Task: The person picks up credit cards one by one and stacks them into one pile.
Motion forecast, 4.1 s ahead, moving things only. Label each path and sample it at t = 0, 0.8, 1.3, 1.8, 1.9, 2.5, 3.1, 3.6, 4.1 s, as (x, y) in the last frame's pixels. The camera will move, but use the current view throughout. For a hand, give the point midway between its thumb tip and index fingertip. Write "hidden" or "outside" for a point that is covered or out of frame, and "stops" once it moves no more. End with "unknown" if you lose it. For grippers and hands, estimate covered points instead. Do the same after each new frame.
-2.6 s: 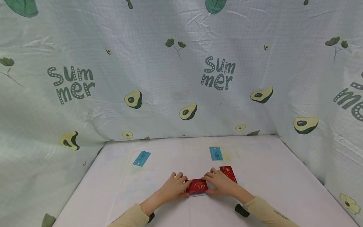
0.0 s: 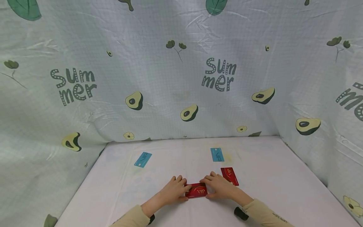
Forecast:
left hand: (187, 194) (186, 193) (180, 192) (174, 187) (172, 186) (152, 172) (138, 162) (139, 163) (141, 166)
right hand: (200, 190) (199, 190) (197, 188) (191, 184) (189, 182) (168, 172) (149, 161) (145, 161) (146, 163)

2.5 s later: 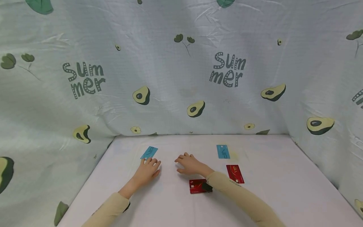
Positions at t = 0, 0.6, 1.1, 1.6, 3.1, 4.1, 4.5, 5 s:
blue VIP card: (149, 153) (149, 153) (149, 153) (151, 154) (155, 162) stops
left hand: (157, 166) (144, 156) (146, 157) (147, 160) (149, 164) stops
right hand: (174, 167) (155, 155) (151, 156) (152, 158) (158, 162) stops

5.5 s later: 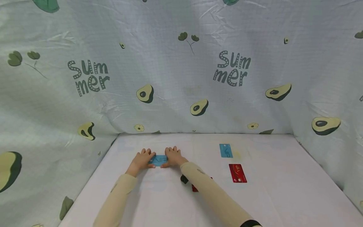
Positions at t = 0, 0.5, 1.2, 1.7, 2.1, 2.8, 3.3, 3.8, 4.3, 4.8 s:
blue VIP card: (159, 160) (159, 160) (159, 161) (160, 161) (163, 163) (175, 166) (185, 170) (189, 172) (194, 175) (198, 177)
left hand: (153, 161) (153, 161) (152, 162) (154, 162) (158, 164) (170, 168) (178, 171) (183, 174) (186, 177) (191, 178)
right hand: (161, 162) (159, 161) (159, 162) (161, 162) (165, 163) (177, 167) (186, 170) (191, 172) (195, 174) (200, 177)

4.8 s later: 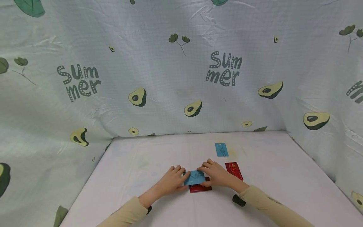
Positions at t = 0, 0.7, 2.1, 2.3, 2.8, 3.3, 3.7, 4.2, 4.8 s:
blue VIP card: (195, 178) (199, 181) (199, 185) stops
left hand: (187, 180) (191, 183) (192, 186) (192, 187) (192, 187) (193, 187) (196, 188) (205, 192) (232, 194)
right hand: (197, 177) (201, 180) (204, 185) (204, 185) (204, 185) (207, 185) (214, 183) (228, 177) (238, 169)

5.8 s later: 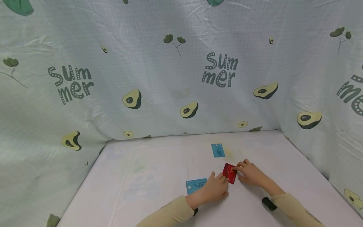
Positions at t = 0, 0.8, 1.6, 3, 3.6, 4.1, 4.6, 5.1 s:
left hand: (226, 188) (227, 186) (228, 178) (227, 176) (229, 177) (226, 175) (226, 176) (222, 178)

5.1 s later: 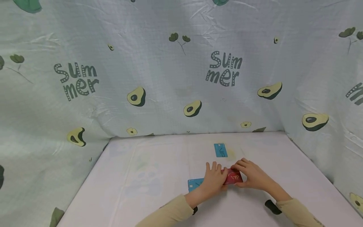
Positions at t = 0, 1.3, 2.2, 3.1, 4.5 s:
red VIP card: (233, 177) (212, 179) (202, 178) (200, 183) (200, 185)
left hand: (224, 178) (202, 181) (193, 180) (191, 185) (190, 188)
right hand: (230, 177) (215, 180) (207, 179) (203, 183) (204, 185)

